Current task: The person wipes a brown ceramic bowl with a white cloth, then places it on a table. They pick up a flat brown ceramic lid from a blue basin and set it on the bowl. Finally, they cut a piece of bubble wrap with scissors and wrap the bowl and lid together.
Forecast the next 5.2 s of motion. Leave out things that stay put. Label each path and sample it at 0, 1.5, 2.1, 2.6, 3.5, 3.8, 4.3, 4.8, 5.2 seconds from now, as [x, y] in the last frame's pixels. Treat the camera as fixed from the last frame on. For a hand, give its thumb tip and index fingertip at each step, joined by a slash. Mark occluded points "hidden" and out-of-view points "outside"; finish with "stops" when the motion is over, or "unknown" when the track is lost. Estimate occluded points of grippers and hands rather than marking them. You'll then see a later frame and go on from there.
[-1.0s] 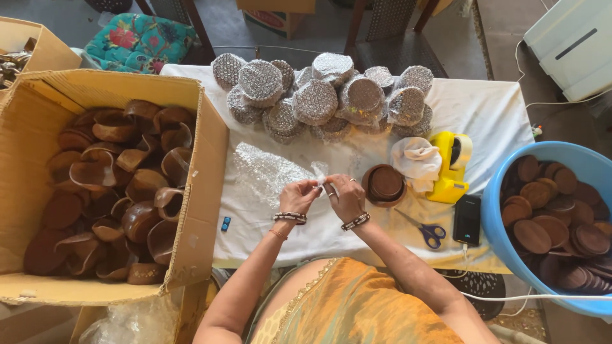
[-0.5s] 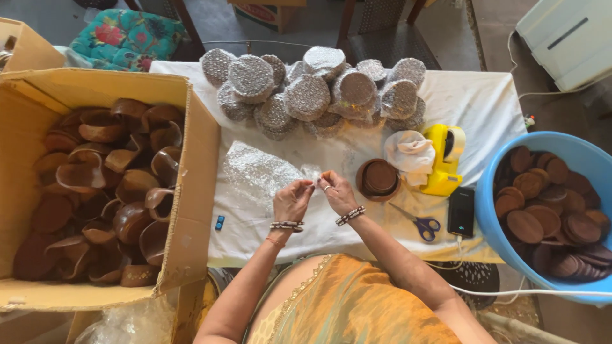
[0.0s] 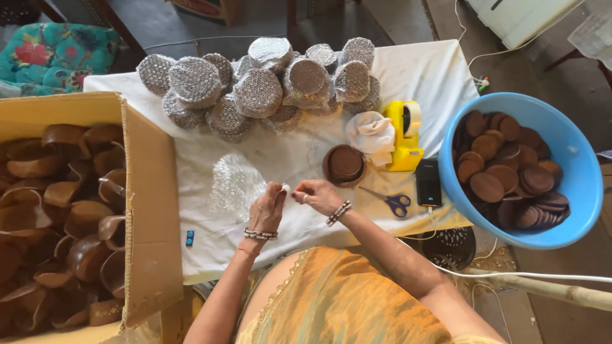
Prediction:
clear bubble wrap sheet: [241, 186] [254, 191] [253, 188] [246, 200] [238, 195] [218, 220] [208, 228] [226, 234] [262, 215]
blue-handled scissors: [388, 200] [334, 217] [306, 219] [309, 215] [309, 200] [304, 199] [282, 198] [288, 207] [291, 206]
left hand: [283, 193]/[279, 189] [274, 190]/[272, 186] [277, 195]/[274, 195] [278, 201]/[276, 196] [270, 197]/[269, 196] [250, 193]/[246, 191] [257, 196]/[250, 196] [275, 202]/[269, 199] [286, 197]/[280, 194]
right hand: [297, 191]/[296, 193] [347, 233]/[336, 219] [316, 236]/[302, 222] [319, 226]/[306, 216] [319, 215]/[307, 204] [316, 207]/[318, 190] [298, 203]/[301, 194] [285, 214]/[283, 201] [313, 194]/[306, 192]

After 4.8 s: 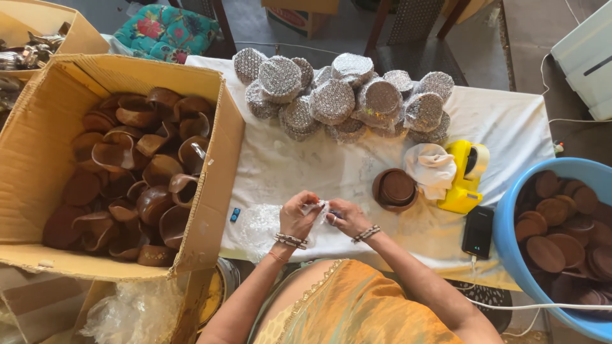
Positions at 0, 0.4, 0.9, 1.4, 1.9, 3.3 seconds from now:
clear bubble wrap sheet: [270, 224] [304, 215] [386, 184] [367, 185] [331, 191] [312, 189]
blue-handled scissors: [330, 213] [334, 212] [326, 211] [259, 188] [256, 193] [256, 193]
left hand: [321, 205]/[316, 201] [331, 202]/[326, 199] [319, 212]/[320, 204] [257, 201]/[252, 190] [348, 206]/[345, 178] [332, 186]/[331, 185]
right hand: [325, 219]/[325, 207] [355, 206]/[349, 203] [425, 188]/[421, 186] [401, 190]/[401, 182] [361, 188]/[360, 191] [366, 191]/[365, 183]

